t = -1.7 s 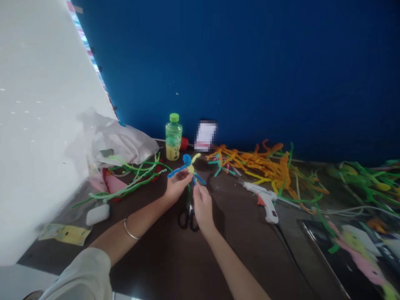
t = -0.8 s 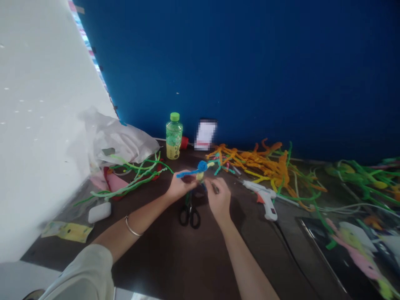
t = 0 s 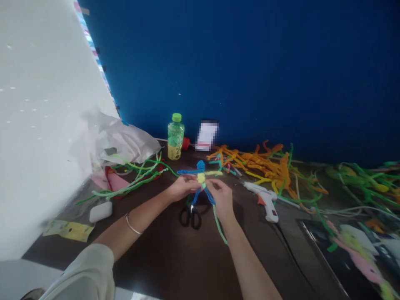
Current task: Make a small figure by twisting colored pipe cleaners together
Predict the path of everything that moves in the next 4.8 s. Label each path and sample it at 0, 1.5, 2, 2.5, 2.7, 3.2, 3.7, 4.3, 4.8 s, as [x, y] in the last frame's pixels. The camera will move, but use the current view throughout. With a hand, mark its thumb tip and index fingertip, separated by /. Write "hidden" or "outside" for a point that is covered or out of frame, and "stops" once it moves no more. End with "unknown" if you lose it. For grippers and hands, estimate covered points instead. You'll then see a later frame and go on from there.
blue and yellow pipe cleaner figure: [201, 178] [194, 174] [198, 180] [194, 173] [193, 174] [194, 174] [196, 177] [193, 176] [192, 175]
light green pipe cleaner: [217, 222] [201, 180] [204, 189] [205, 209] [205, 209] [202, 183] [204, 186] [207, 225] [213, 233]
right hand: [206, 182]/[206, 181] [207, 186]/[201, 182] [205, 186]/[206, 186] [199, 184]/[200, 188] [199, 183]/[199, 190] [204, 185]/[200, 184] [207, 183]/[206, 182] [200, 184]/[201, 188] [205, 184]/[202, 182]

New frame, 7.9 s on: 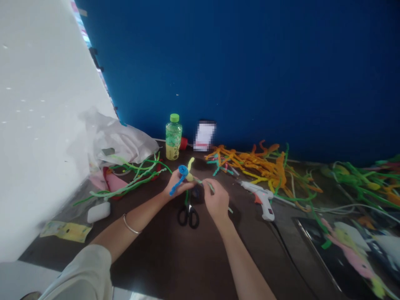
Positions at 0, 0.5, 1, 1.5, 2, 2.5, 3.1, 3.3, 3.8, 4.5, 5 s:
blue and yellow pipe cleaner figure: [189, 177] [189, 176] [183, 172] [187, 175] [187, 175] [183, 172] [187, 176] [188, 177] [184, 171] stops
light green pipe cleaner: [212, 191] [212, 216] [200, 188] [197, 180] [215, 212] [208, 217] [199, 181] [201, 183] [196, 177] [192, 171] [195, 174]
left hand: [198, 184]/[193, 178] [197, 184]/[194, 177] [195, 178]/[189, 174] [196, 179]/[191, 173] [198, 184]/[193, 176] [195, 178]/[189, 174] [196, 181]/[193, 178] [199, 183]/[194, 180] [197, 179]/[190, 174] [194, 171]/[186, 169] [193, 173]/[188, 171]
right hand: [205, 182]/[203, 181] [202, 183]/[202, 183] [196, 184]/[194, 183] [200, 186]/[196, 184] [203, 181]/[202, 181] [198, 183]/[196, 184] [202, 185]/[198, 184] [206, 184]/[202, 182] [202, 174]/[200, 174] [199, 178]/[195, 177] [201, 176]/[197, 175]

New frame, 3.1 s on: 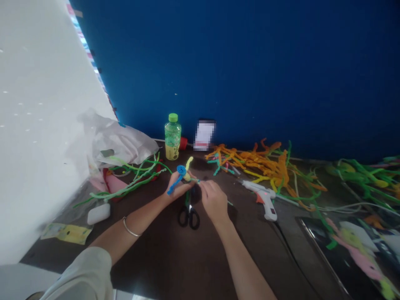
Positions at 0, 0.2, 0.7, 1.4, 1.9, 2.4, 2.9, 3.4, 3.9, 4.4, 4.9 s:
blue and yellow pipe cleaner figure: [187, 176] [188, 177] [184, 172] [179, 170] [181, 171] [181, 170] [177, 170] stops
light green pipe cleaner: [199, 182] [201, 184] [196, 177] [192, 171] [194, 174] [195, 177] [190, 173] [192, 175] [196, 178] [191, 175] [200, 179]
left hand: [196, 181]/[192, 178] [198, 184]/[194, 180] [197, 179]/[190, 174] [194, 171]/[185, 170] [193, 174]/[187, 171] [194, 178]/[189, 173] [193, 173]/[184, 169] [193, 174]/[186, 171] unknown
right hand: [202, 185]/[198, 185] [206, 184]/[201, 183] [202, 174]/[200, 174] [198, 178]/[195, 177] [201, 176]/[197, 175] [200, 177]/[196, 176] [196, 180]/[192, 180] [198, 179]/[195, 179] [201, 175]/[199, 175] [197, 178]/[196, 182] [198, 179]/[195, 178]

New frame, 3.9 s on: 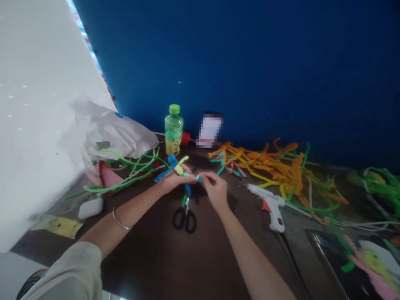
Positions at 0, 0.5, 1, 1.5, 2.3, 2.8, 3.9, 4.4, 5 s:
right hand: [201, 175]/[199, 175] [197, 178]/[195, 182] [198, 179]/[195, 177] [202, 176]/[201, 173] [195, 180]/[192, 182] [202, 177]/[199, 178] [196, 180]/[193, 184] [202, 177]/[198, 178] [203, 175]/[201, 177]

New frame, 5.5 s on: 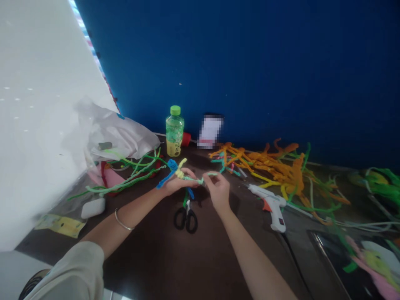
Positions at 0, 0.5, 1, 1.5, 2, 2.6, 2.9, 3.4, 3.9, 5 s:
light green pipe cleaner: [202, 178] [198, 177] [196, 174] [199, 179] [199, 177] [196, 175] [195, 174] [197, 179] [199, 182] [196, 177]
left hand: [197, 183]/[193, 178] [196, 180]/[188, 176] [193, 173]/[185, 171] [196, 182]/[186, 176] [198, 179]/[187, 176] [196, 176]/[187, 174] [195, 175]/[188, 173] [197, 180]/[193, 175] [197, 183]/[192, 178] [195, 175]/[189, 175]
right hand: [204, 175]/[206, 176] [200, 177]/[196, 180] [200, 179]/[197, 180] [206, 176]/[203, 179] [201, 176]/[196, 185] [197, 181]/[193, 187] [196, 182]/[194, 186] [203, 178]/[200, 182] [201, 176]/[201, 181] [197, 182]/[194, 183]

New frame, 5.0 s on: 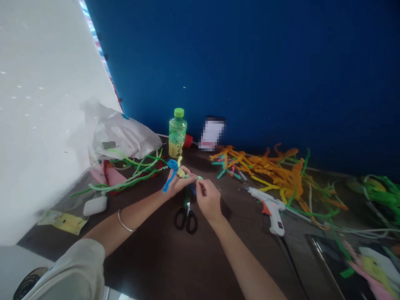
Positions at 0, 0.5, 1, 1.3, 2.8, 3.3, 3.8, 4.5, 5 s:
blue and yellow pipe cleaner figure: [181, 172] [182, 172] [185, 178] [185, 177] [193, 172] [192, 172] [176, 172] [192, 164] hidden
light green pipe cleaner: [198, 178] [193, 178] [197, 183] [198, 186] [201, 188] [199, 188] [200, 181] [202, 173] hidden
light green pipe cleaner: [125, 182] [125, 182] [125, 182] [125, 182] [125, 182] [111, 181] [160, 121] [228, 141] [158, 175]
wavy light green pipe cleaner: hidden hidden hidden hidden hidden hidden [115, 181] [115, 181] [108, 196]
left hand: [196, 177]/[190, 176] [196, 180]/[191, 176] [199, 184]/[195, 179] [198, 185]/[195, 181] [192, 167]/[195, 165] [196, 180]/[195, 174] [191, 174]/[193, 168] [193, 176]/[197, 165] unknown
right hand: [198, 183]/[195, 184] [199, 181]/[198, 181] [200, 181]/[202, 184] [199, 184]/[202, 186] [138, 173]/[134, 175] [111, 179]/[114, 180] [148, 110]/[145, 109] [214, 126]/[213, 124] [129, 188]/[123, 189]

